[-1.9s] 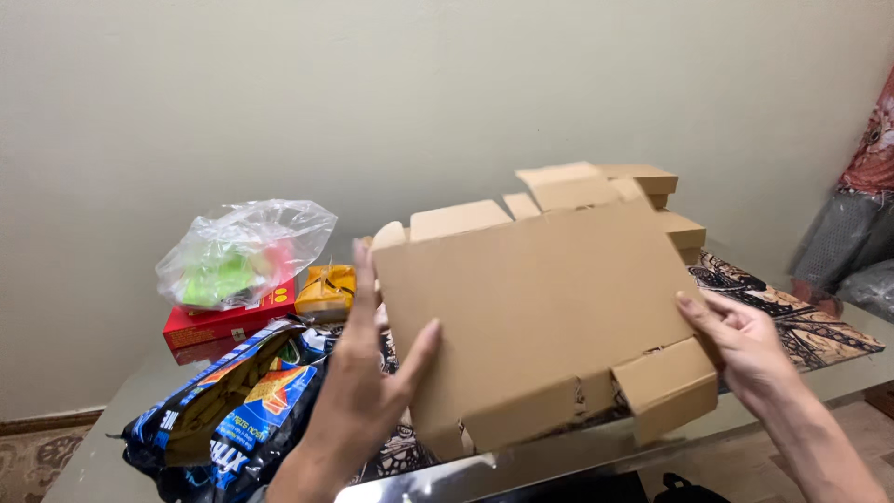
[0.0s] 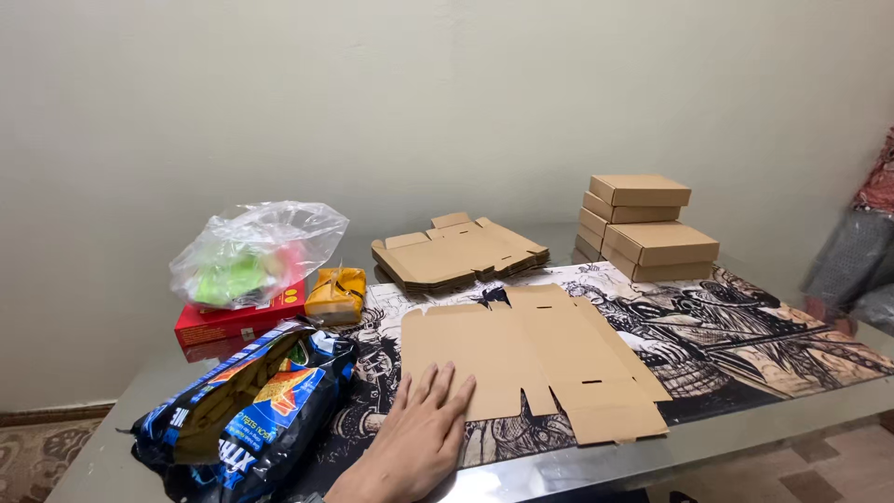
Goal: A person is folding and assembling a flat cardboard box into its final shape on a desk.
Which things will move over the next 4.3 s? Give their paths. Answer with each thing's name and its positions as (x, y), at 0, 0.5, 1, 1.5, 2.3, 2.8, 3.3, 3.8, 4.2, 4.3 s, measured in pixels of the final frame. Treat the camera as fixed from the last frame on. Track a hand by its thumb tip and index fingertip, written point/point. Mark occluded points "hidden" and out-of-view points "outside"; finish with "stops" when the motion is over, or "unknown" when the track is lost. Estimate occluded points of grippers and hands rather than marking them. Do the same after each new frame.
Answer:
flat brown cardboard box blank: (528, 356) (524, 351) (527, 348) (527, 349) (526, 347) (525, 347) (531, 344) (539, 344) stops
left hand: (464, 423)/(475, 384) (472, 420)/(475, 392) (468, 414)/(463, 417) (468, 417)/(464, 418) (468, 416)/(466, 416) (595, 430)/(578, 425) (607, 438)/(590, 418) (621, 438)/(604, 415) (614, 431)/(604, 419) (614, 433)/(606, 418)
right hand: outside/(646, 432) (635, 396)/(622, 374) (640, 382)/(638, 366) (639, 384)/(634, 367) (629, 397)/(629, 359) (629, 393)/(630, 363) (633, 390)/(623, 368) (624, 387)/(614, 372) stops

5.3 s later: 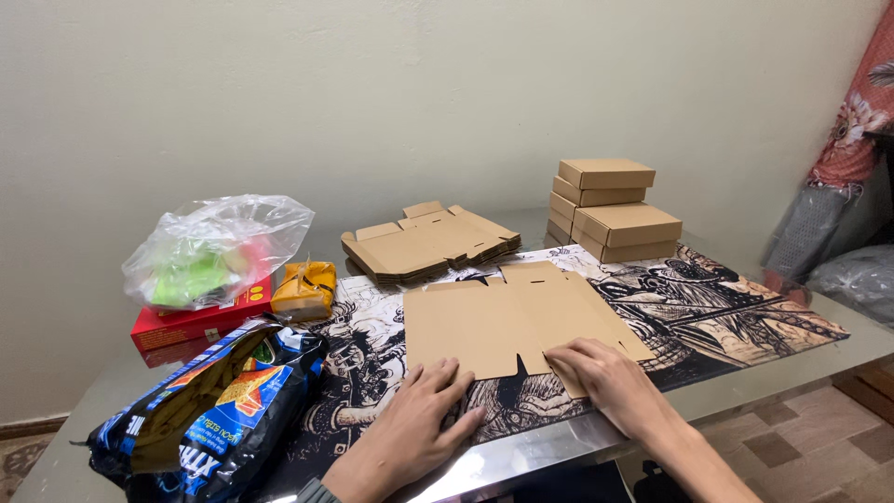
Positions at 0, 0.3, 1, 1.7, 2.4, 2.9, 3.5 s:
flat brown cardboard box blank: (517, 326) (517, 325) (528, 327) (528, 329) (526, 333) (535, 340) (526, 350)
left hand: (484, 420)/(476, 383) (477, 413)/(473, 380) (454, 407)/(448, 408) (463, 415)/(456, 407) (453, 367)/(439, 381) (454, 340)/(434, 326) (445, 336)/(418, 321)
right hand: (554, 378)/(547, 360) (554, 362)/(550, 347) (550, 373)/(536, 352) (524, 376)/(520, 367) (524, 389)/(511, 374) (520, 391)/(512, 382) (479, 387)/(473, 379)

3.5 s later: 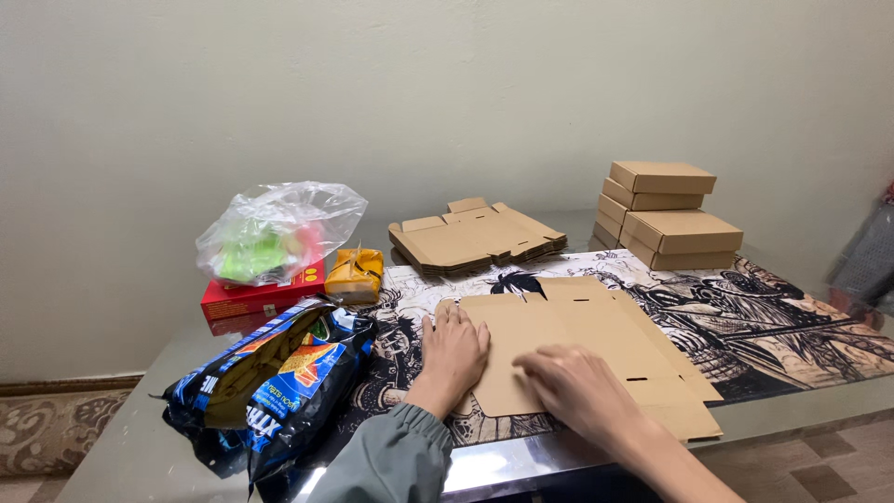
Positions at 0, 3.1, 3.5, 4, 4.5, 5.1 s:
flat brown cardboard box blank: (570, 349) (542, 349) (542, 352) (540, 352) (540, 352) (536, 360)
left hand: (488, 329)/(461, 312) (524, 338)/(493, 321) (523, 340)/(490, 323) (522, 340)/(495, 317) (522, 342)/(503, 320) (520, 342)/(501, 327)
right hand: (521, 381)/(515, 373) (800, 328)/(797, 304) (623, 345)/(619, 331) (591, 350)/(580, 341) (892, 273)/(883, 262) (550, 306)/(542, 305)

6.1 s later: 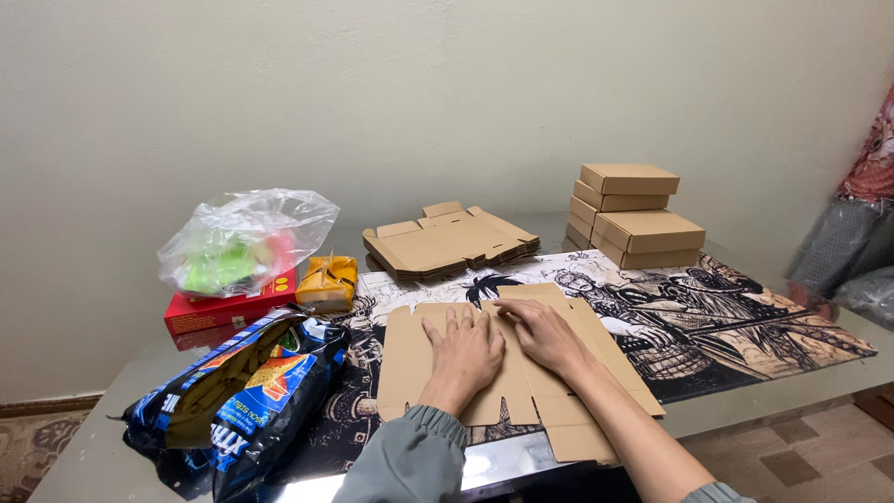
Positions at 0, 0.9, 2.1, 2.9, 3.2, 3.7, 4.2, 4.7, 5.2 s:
right hand: (523, 327)/(489, 306) (524, 320)/(492, 305) (532, 319)/(507, 312) (536, 314)/(515, 310) (537, 313)/(519, 308) (524, 327)/(503, 304) (525, 324)/(510, 299) (533, 321)/(518, 298) (544, 318)/(527, 296)

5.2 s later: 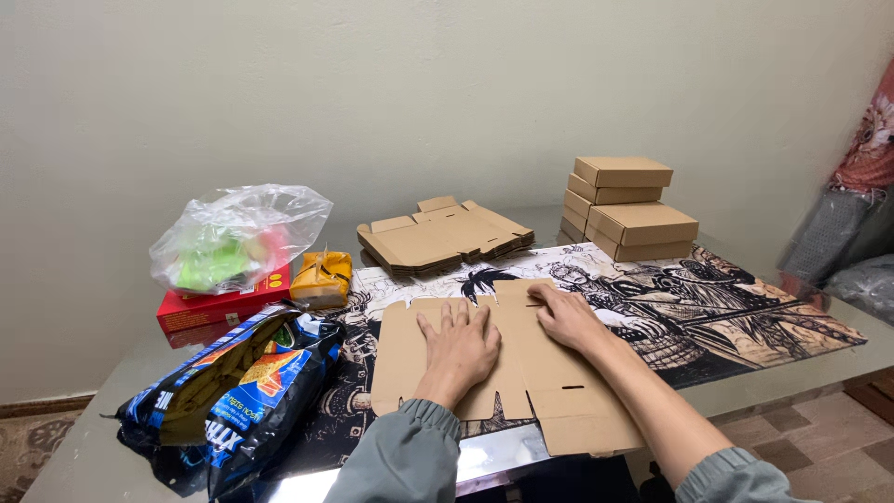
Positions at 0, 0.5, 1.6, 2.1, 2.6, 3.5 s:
left hand: (494, 335)/(488, 315) (495, 334)/(488, 315) (496, 334)/(489, 316) (497, 332)/(487, 312) (505, 334)/(492, 315) (530, 344)/(514, 344)
right hand: (538, 312)/(521, 291) (546, 312)/(537, 289) (567, 318)/(546, 307) (588, 317)/(565, 299) (593, 319)/(567, 299) (585, 316)/(563, 291)

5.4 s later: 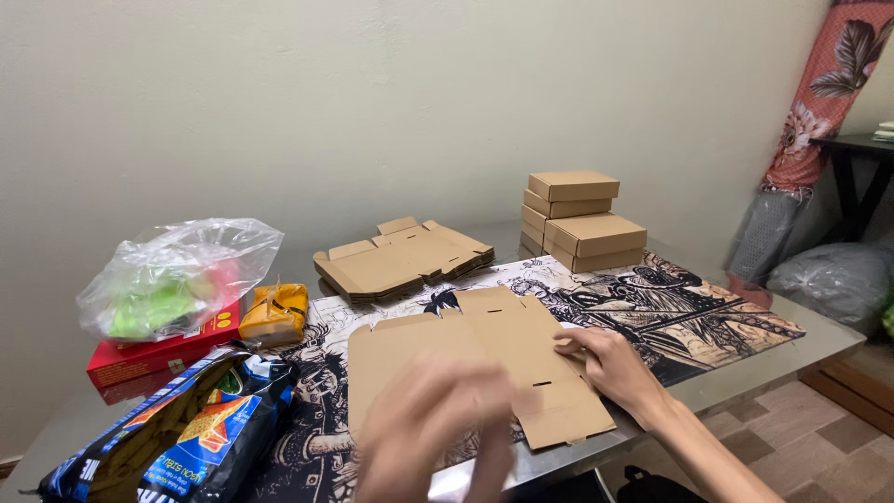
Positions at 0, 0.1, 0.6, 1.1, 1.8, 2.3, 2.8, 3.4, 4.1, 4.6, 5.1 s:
flat brown cardboard box blank: (475, 362) (473, 358) (473, 356) (473, 354) (471, 354) (471, 354) (471, 354) (472, 354) (498, 349) (504, 358) (510, 355)
left hand: (509, 381)/(530, 373) (507, 382)/(518, 358) (496, 403)/(499, 390) (492, 399)/(494, 387) (489, 406)/(511, 405) (492, 410)/(514, 410) (498, 419)/(522, 413) (501, 409)/(509, 399) (499, 411)/(507, 387) (456, 373)/(435, 348) (457, 374)/(438, 349)
right hand: (582, 358)/(555, 347) (586, 367)/(553, 346) (609, 370)/(572, 359) (618, 374)/(584, 360) (609, 381)/(579, 385) (600, 391)/(575, 404) (570, 397)/(546, 408) (573, 393)/(543, 395) (536, 396)/(511, 375) (525, 389)/(511, 368) (475, 350)/(467, 328)

